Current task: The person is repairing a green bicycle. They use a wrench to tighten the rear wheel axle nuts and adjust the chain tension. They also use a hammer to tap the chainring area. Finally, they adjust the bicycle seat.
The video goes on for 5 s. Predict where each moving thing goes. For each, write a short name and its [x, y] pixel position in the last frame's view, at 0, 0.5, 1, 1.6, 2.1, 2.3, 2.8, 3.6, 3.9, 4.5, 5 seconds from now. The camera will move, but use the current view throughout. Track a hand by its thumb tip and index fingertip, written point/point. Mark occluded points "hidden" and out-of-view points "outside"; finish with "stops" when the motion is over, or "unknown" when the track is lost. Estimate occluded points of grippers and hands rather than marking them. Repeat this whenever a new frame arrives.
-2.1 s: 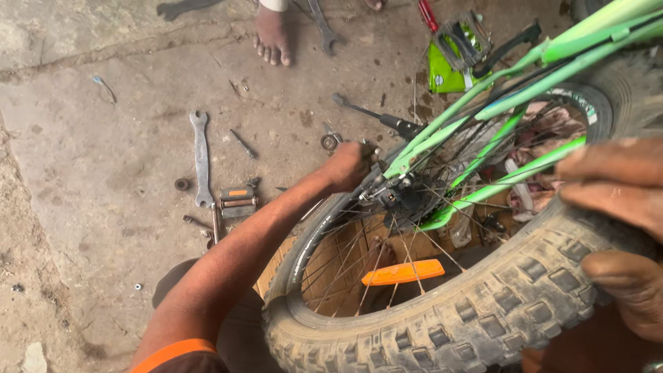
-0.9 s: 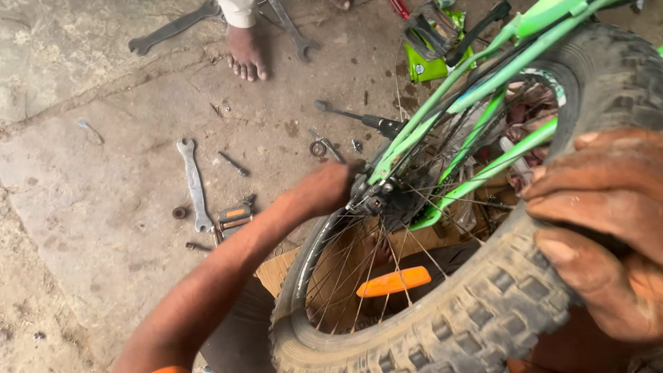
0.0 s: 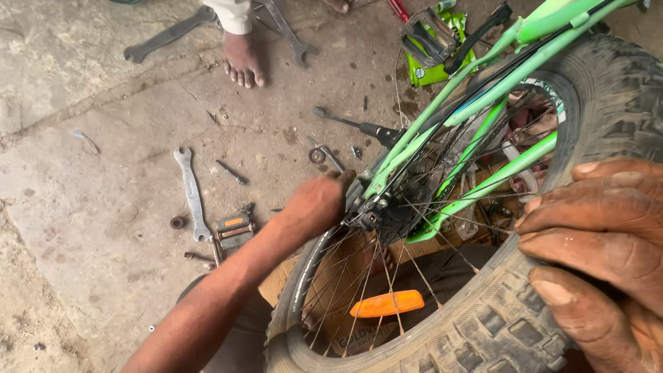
green fat-tire bicycle: [477, 176] [478, 173] [476, 175] [478, 183] [487, 177] [477, 176] [487, 166] [555, 122] [556, 122] [554, 111] [568, 114]
silver ring wrench: [347, 181] [348, 188] [355, 189] [340, 168] [339, 172] [338, 188] [331, 189] hidden hidden hidden hidden
left hand: [334, 192]/[352, 171] [340, 198]/[348, 195] [344, 202]/[348, 201] [339, 163]/[345, 152] [303, 195]/[334, 163] [305, 205]/[331, 181] [324, 203]/[328, 178] [283, 207]/[292, 188] [255, 212]/[261, 195] [298, 182]/[299, 170] [317, 183]/[318, 175]
right hand: [542, 281]/[536, 242] [561, 286]/[555, 252] [557, 280]/[546, 245] [496, 255]/[493, 236] [508, 268]/[500, 253] [522, 273]/[516, 247] [494, 262]/[485, 240] [398, 219]/[404, 227] [400, 242]/[406, 220] [397, 195]/[406, 214] [408, 201]/[420, 209]

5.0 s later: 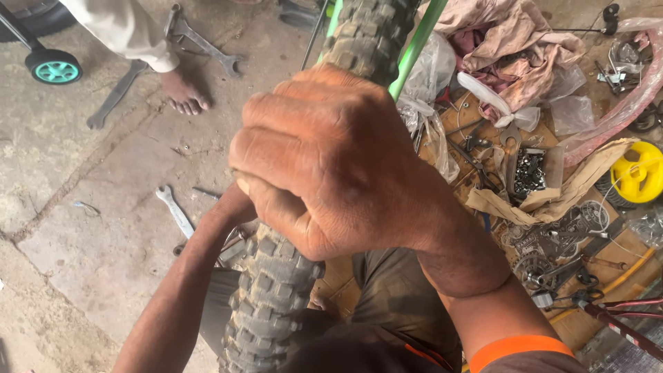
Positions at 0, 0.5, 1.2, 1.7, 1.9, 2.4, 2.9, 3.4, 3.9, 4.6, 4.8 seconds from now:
green fat-tire bicycle: [368, 47] [367, 50] [352, 35] [352, 35] [359, 34] [365, 37] [370, 26] [376, 30] [374, 27] [373, 34] [368, 38]
silver ring wrench: hidden hidden hidden hidden hidden hidden [281, 166] [284, 179] [284, 187] [299, 187] [292, 182]
left hand: [287, 176]/[287, 168] [288, 190]/[288, 182] [266, 180]/[264, 165] [281, 181]/[285, 168] [278, 199]/[282, 186] [290, 212]/[282, 194] [283, 184]/[277, 161] [280, 191]/[281, 162] [284, 195]/[288, 172] [293, 197]/[290, 188] [290, 191]/[288, 180]
right hand: [266, 173]/[273, 177] [259, 204]/[263, 198] [246, 159]/[252, 163] [227, 153]/[236, 169] [260, 162]/[260, 171] [274, 173]/[273, 183] [285, 158]/[284, 156] [284, 156]/[285, 153] [287, 162]/[285, 158] [322, 201]/[311, 179] [303, 195]/[290, 172]

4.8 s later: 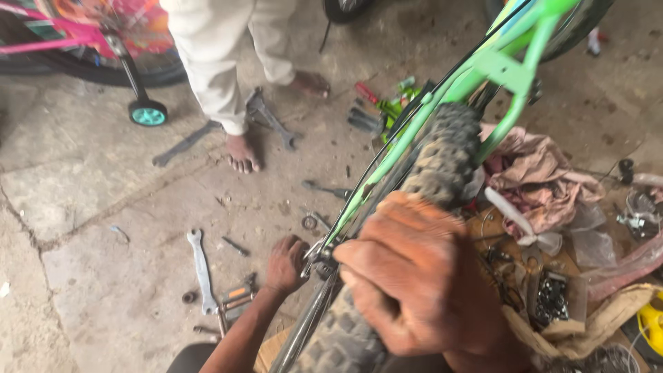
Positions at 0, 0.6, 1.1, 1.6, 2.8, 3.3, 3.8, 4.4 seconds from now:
green fat-tire bicycle: [435, 166] [431, 172] [327, 285] [366, 178] [360, 158] [366, 163] [374, 182] [365, 178]
silver ring wrench: [310, 252] [226, 224] [276, 242] [346, 267] [357, 222] [332, 252] [369, 222] [374, 228]
left hand: [306, 260]/[307, 249] [226, 241]/[226, 237] [186, 372]/[175, 331] [370, 264]/[374, 245] [360, 230]/[356, 202] [335, 257]/[331, 229] [387, 230]/[380, 217] [411, 199]/[386, 197]
right hand: [351, 279]/[346, 257] [308, 328]/[313, 307] [343, 226]/[345, 218] [413, 150]/[408, 146] [498, 72]/[507, 65] [512, 91]/[538, 90] [465, 132]/[487, 96] [375, 242]/[375, 240]

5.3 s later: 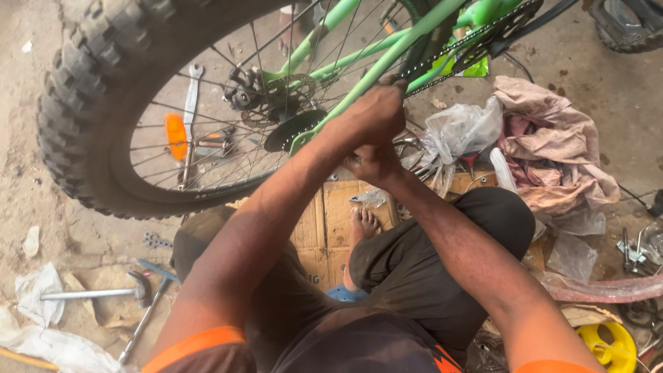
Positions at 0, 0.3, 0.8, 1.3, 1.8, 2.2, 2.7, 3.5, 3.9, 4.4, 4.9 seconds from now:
green fat-tire bicycle: [368, 73] [367, 71] [368, 68] [365, 64] [366, 63] [369, 65] [372, 68] [367, 73] [375, 79] [377, 54] [371, 59]
silver ring wrench: [350, 157] [349, 153] hidden hidden hidden [344, 133] [347, 145] [347, 145] [347, 145] [347, 145] hidden
left hand: [392, 106]/[399, 94] [403, 112]/[401, 89] [400, 112]/[392, 103] [417, 96]/[394, 83] [428, 96]/[402, 80] [359, 57]/[360, 54] [358, 110]/[340, 110] [371, 113]/[355, 110] [369, 123]/[361, 100] [379, 59]/[379, 39] [374, 68]/[371, 61]
right hand: [337, 159]/[339, 142] [338, 153]/[338, 140] [357, 136]/[354, 129] [385, 116]/[390, 112] [388, 110]/[392, 108] [372, 116]/[375, 103] [237, 205]/[219, 200] [398, 132]/[400, 121] [338, 171]/[350, 158] outside [533, 72]/[565, 48]

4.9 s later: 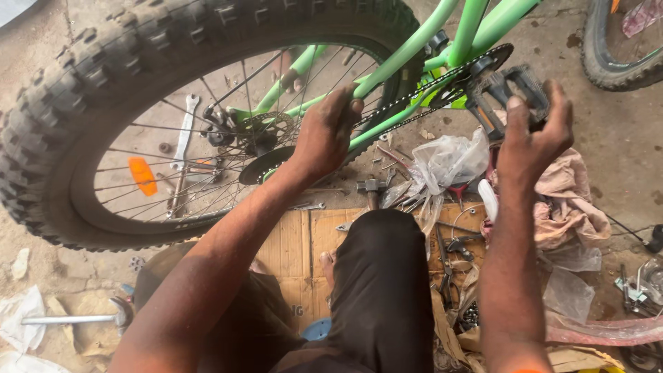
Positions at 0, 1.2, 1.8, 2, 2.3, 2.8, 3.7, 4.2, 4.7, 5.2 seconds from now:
green fat-tire bicycle: [357, 93] [371, 90] [359, 93] [358, 93] [357, 96] [350, 99] [353, 94] [359, 93] [352, 95] [346, 92]
wooden-handled hammer: [372, 194] [372, 194] [372, 194] [372, 194] [372, 194] [372, 194] [372, 194] [380, 195] [461, 182] [434, 170]
left hand: [358, 102]/[357, 95] [358, 113]/[355, 96] [353, 112]/[352, 99] [353, 112]/[352, 99] [350, 112]/[349, 104] [343, 118]/[341, 102] [349, 107]/[347, 91] [356, 108]/[354, 94] [346, 112]/[348, 102] [342, 112]/[342, 98]
right hand: [517, 108]/[547, 85] [555, 83]/[575, 87] [436, 158]/[453, 159] [434, 158]/[448, 159] [414, 164]/[427, 169] [604, 78]/[610, 74] [375, 199]/[374, 194] [375, 199]/[379, 195] [438, 172]/[450, 174] [408, 170]/[421, 168]

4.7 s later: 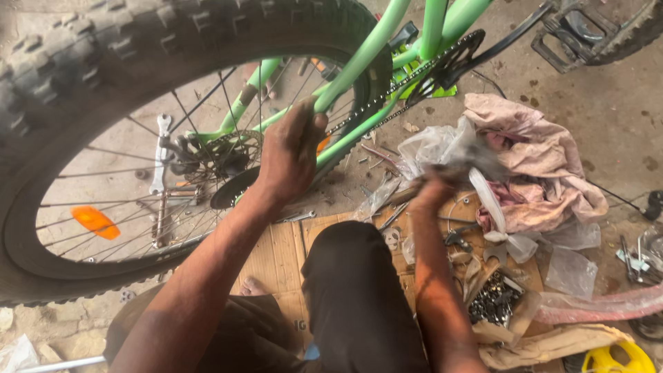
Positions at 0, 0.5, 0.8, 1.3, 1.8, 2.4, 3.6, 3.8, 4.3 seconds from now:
green fat-tire bicycle: [326, 98] [321, 95] [320, 96] [323, 101] [311, 107] [312, 106] [333, 109] [332, 109] [333, 103]
silver ring wrench: hidden hidden [305, 262] [305, 262] [305, 262] [305, 262] [299, 270] [302, 276] [274, 223]
wooden-handled hammer: [451, 174] [422, 165] [419, 206] stops
left hand: [322, 117]/[323, 105] [319, 117]/[317, 102] [316, 118]/[314, 102] [318, 119]/[317, 103] [306, 126]/[303, 110] [304, 125]/[301, 110] [337, 124]/[337, 104] [336, 126]/[336, 105] [340, 120]/[344, 100]
right hand: [427, 162]/[439, 162] [398, 164]/[410, 159] [575, 107]/[569, 101] [511, 86]/[531, 84] [391, 170]/[406, 167] [413, 162]/[427, 159] [331, 217]/[326, 200] [318, 226]/[313, 212] [313, 207]/[309, 196]

